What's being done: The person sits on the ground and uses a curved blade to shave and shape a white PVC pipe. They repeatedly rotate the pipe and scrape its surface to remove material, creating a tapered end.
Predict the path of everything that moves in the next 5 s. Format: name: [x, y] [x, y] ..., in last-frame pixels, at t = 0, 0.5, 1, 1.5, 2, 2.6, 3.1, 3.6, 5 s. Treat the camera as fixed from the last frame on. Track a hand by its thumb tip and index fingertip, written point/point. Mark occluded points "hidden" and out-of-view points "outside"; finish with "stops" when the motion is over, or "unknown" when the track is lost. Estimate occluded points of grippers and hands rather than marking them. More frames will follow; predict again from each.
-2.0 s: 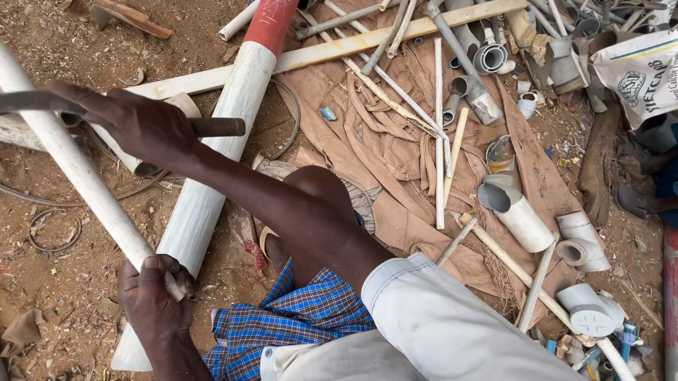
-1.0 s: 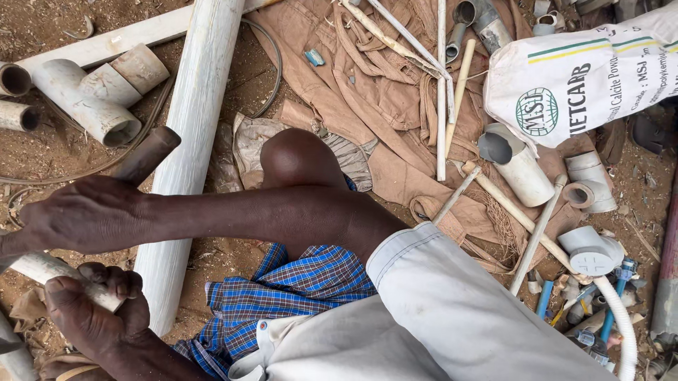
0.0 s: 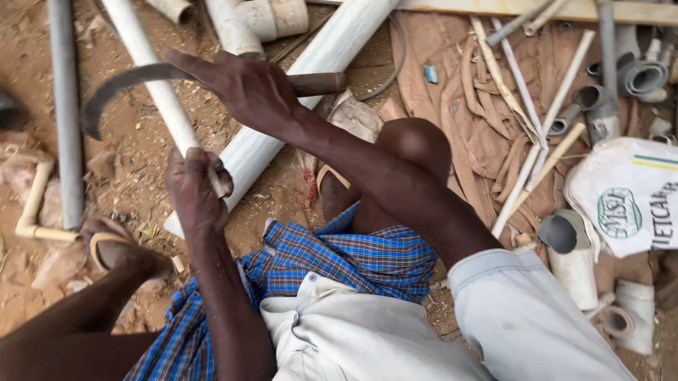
thin white PVC pipe: [163, 95] [176, 103] [167, 103] [169, 104] [228, 132] [211, 160] [199, 157] [202, 152] [209, 154]
curved sickle with wooden handle: [178, 71] [191, 40] [192, 52] [203, 76] [222, 72] [242, 81] [256, 94] [266, 137] [253, 146]
left hand: [196, 151]/[199, 146] [202, 144]/[217, 133] [192, 147]/[206, 131] [213, 155]/[206, 142] [223, 183]/[203, 165] [198, 185]/[185, 180] [187, 165]/[169, 163] [195, 165]/[175, 143] [193, 178]/[164, 168]
right hand: [204, 77]/[173, 47] [223, 59]/[197, 24] [219, 67]/[194, 28] [223, 86]/[197, 53] [237, 80]/[217, 52] [253, 85]/[237, 69] [272, 100]/[258, 84] [274, 147]/[273, 127] [255, 160]/[251, 138]

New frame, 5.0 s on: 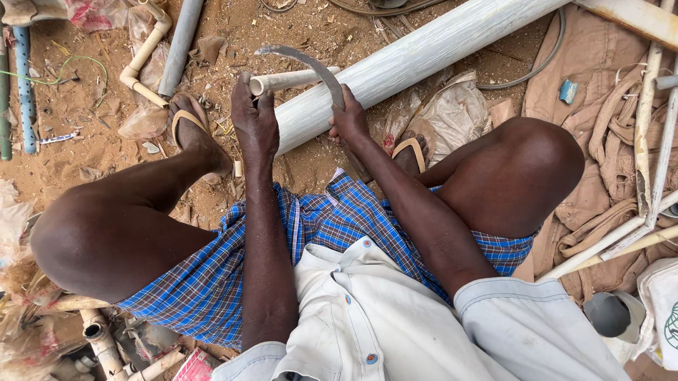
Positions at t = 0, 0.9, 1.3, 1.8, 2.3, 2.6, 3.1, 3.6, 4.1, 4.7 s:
thin white PVC pipe: [293, 78] [279, 90] [275, 93] [276, 94] [279, 93] [288, 91] [292, 93] [289, 95] [282, 99] [286, 102]
curved sickle with wooden handle: [335, 89] [295, 82] [286, 83] [290, 81] [292, 80] [313, 81] [311, 79] [297, 82] [279, 86] [289, 90]
left hand: [270, 95]/[248, 73] [277, 101]/[254, 84] [279, 100]/[259, 90] [281, 103]/[260, 89] [284, 104]/[265, 89] [286, 108]/[265, 89] [290, 108]/[272, 85] [285, 108]/[267, 86] [285, 107]/[281, 95] [287, 111]/[273, 92]
right hand: [331, 104]/[336, 80] [299, 101]/[305, 68] [293, 104]/[297, 69] [296, 100]/[298, 65] [298, 99]/[301, 66] [313, 100]/[320, 69] [312, 98]/[318, 65] [303, 101]/[307, 68] [287, 104]/[287, 68] [297, 108]/[298, 74]

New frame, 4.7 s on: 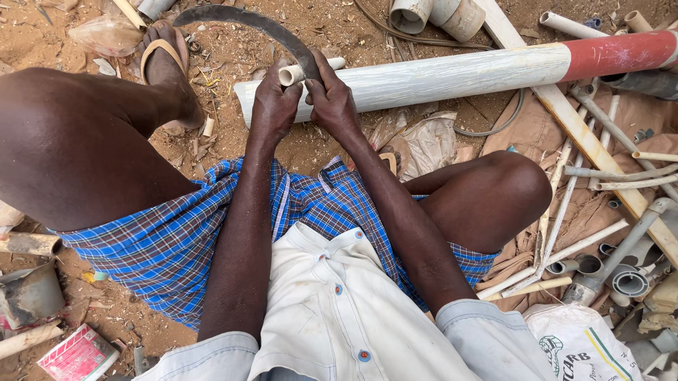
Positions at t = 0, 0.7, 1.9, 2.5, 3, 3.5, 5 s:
thin white PVC pipe: [301, 72] [309, 74] [299, 46] [266, 49] [287, 64] [297, 71] [319, 84]
curved sickle with wooden handle: [306, 61] [318, 62] [328, 44] [358, 25] [294, 49] [303, 44] [308, 63]
left hand: [300, 81]/[290, 56] [275, 65]/[296, 74] [310, 62]/[311, 51] [237, 20]/[269, 26] [247, 24]/[281, 21] [301, 41]/[301, 25] [297, 38]/[330, 46]
right hand: [310, 82]/[320, 49] [317, 81]/[327, 53] [329, 64]/[338, 37] [356, 45]/[368, 12] [307, 76]/[310, 40] [315, 72]/[320, 37] [324, 82]/[319, 45]

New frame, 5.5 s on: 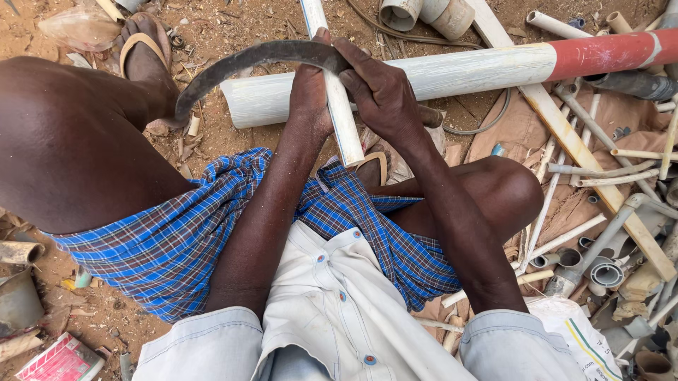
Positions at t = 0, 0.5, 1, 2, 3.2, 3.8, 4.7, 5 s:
thin white PVC pipe: [334, 85] [325, 69] [333, 83] [341, 85] [339, 95] [339, 89] [331, 84] [325, 76]
curved sickle with wooden handle: [331, 59] [323, 90] [330, 61] [334, 68] [327, 84] [328, 73] [330, 68] [319, 99]
left hand: [312, 34]/[339, 43] [303, 24]/[334, 54] [305, 28]/[327, 30] [321, 39]/[340, 39] [323, 42]/[347, 51] [324, 45]/[345, 43] [306, 35]/[340, 47] [296, 31]/[323, 36]
right hand: [340, 83]/[338, 44] [338, 101]/[332, 64] [342, 89]/[340, 50] [347, 80]/[343, 47] [341, 86]/[336, 53] [341, 81]/[334, 47] [343, 84]/[338, 51] [336, 108]/[330, 78]

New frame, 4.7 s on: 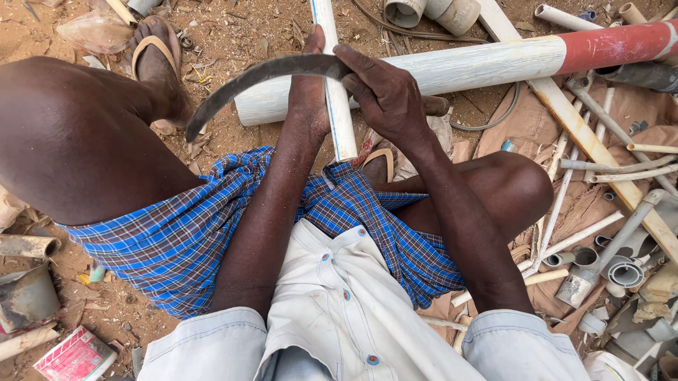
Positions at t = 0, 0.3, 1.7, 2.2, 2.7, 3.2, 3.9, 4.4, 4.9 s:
thin white PVC pipe: [334, 83] [328, 75] [321, 71] [334, 84] [327, 71] [325, 74] [329, 77] [330, 78] [326, 83]
curved sickle with wooden handle: [331, 67] [320, 98] [319, 90] [326, 69] [322, 90] [328, 93] [333, 61] [334, 65] [327, 70]
left hand: [308, 34]/[342, 45] [297, 30]/[325, 35] [296, 23]/[320, 29] [316, 39]/[337, 50] [312, 34]/[329, 41] [310, 26]/[332, 41] [303, 37]/[328, 46] [308, 37]/[329, 46] [306, 35]/[323, 43]
right hand: [344, 82]/[338, 49] [337, 107]/[331, 76] [334, 104]/[330, 69] [339, 93]/[335, 54] [336, 99]/[332, 66] [343, 108]/[340, 73] [341, 79]/[340, 41] [341, 80]/[340, 42] [339, 85]/[335, 48]

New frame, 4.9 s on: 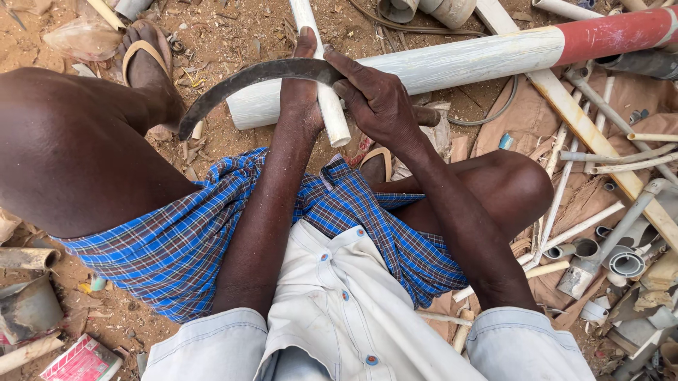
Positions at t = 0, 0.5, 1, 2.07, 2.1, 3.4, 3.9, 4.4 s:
thin white PVC pipe: [322, 83] [326, 87] [328, 87] [328, 78] [329, 78] [324, 78] [322, 84] [311, 63]
curved sickle with wooden handle: [322, 71] [322, 77] [324, 73] [333, 60] [334, 61] [329, 61] [324, 72] [321, 80]
left hand: [301, 35]/[318, 42] [304, 34]/[323, 31] [307, 34]/[325, 38] [301, 38]/[333, 41] [301, 38]/[335, 41] [292, 41]/[318, 48] [293, 26]/[328, 44] [281, 23]/[311, 33]
right hand: [334, 86]/[329, 48] [336, 87]/[327, 54] [336, 88]/[327, 55] [341, 78]/[342, 42] [340, 78]/[342, 41] [338, 88]/[336, 51] [336, 90]/[335, 53] [333, 97]/[331, 60]

